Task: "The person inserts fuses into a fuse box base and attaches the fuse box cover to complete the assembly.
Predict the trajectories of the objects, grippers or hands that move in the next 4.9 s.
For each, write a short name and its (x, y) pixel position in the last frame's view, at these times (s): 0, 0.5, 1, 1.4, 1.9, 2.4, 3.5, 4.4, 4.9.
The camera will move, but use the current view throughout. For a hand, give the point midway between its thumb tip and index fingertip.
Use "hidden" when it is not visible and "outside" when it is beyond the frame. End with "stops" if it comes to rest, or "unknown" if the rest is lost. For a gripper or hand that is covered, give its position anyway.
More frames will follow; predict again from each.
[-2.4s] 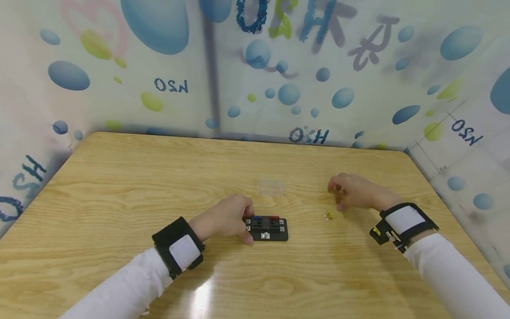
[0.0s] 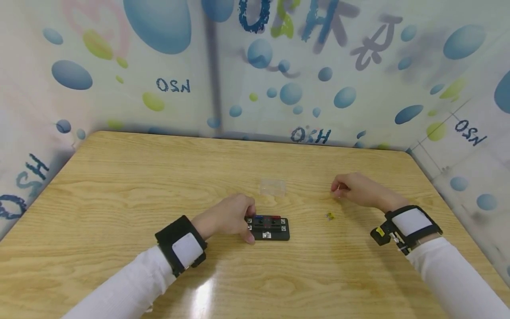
orange blade fuse: (335, 191) (333, 188) (333, 187) (333, 186) (332, 176) (324, 175) (295, 185) (264, 213) hidden
right hand: (328, 193) (325, 186) (329, 186) (330, 185) (327, 179) (318, 176) (290, 186) (260, 217) (253, 224)

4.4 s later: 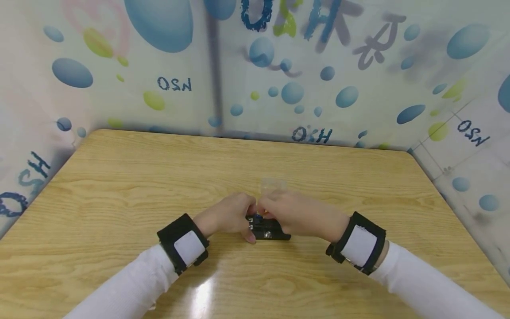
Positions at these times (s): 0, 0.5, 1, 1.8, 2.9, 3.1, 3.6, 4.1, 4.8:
right hand: (262, 217) (254, 224) stops

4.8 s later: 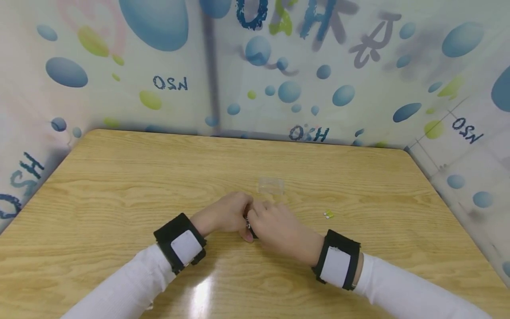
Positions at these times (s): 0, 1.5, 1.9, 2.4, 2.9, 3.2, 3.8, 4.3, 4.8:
right hand: (253, 225) (253, 226) (253, 225) (258, 206) (269, 191) (283, 181) (308, 181) (318, 187) (315, 198)

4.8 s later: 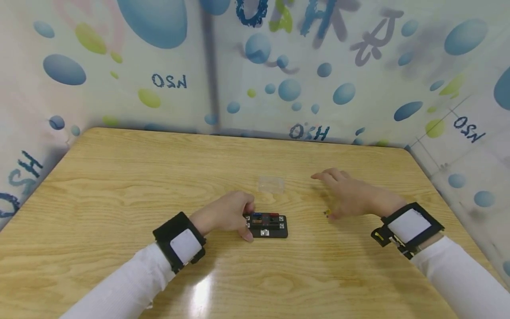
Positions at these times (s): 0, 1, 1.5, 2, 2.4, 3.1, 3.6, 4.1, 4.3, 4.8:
yellow blade fuse: (327, 214) (327, 211) (328, 211) hidden hidden (329, 200) hidden hidden hidden (311, 185)
right hand: (315, 197) (321, 212) (323, 212) (328, 208) (324, 207) (320, 198) (319, 193) (317, 188) (314, 186) (305, 184)

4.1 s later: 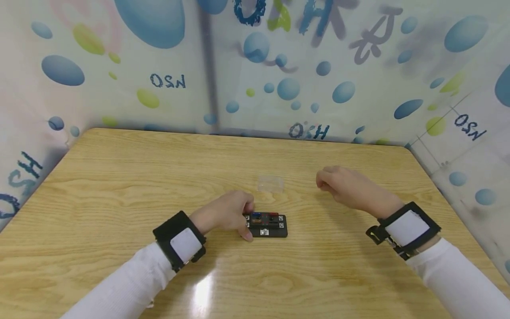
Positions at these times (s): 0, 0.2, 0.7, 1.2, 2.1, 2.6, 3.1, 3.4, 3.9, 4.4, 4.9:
yellow blade fuse: hidden hidden (310, 184) (299, 184) (278, 205) hidden hidden hidden hidden hidden hidden
right hand: (317, 188) (314, 186) (305, 183) (294, 186) (270, 211) (269, 216) (266, 221) (267, 222) (267, 223) (270, 224) (267, 222)

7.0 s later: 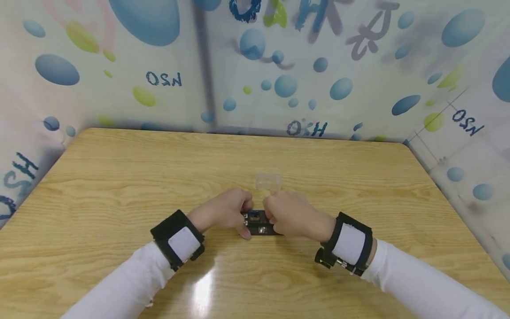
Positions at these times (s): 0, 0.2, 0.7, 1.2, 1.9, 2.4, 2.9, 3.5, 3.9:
right hand: (270, 220) (272, 221) (266, 219) (265, 218) (266, 220) (266, 221) (268, 222) (276, 200) (284, 179)

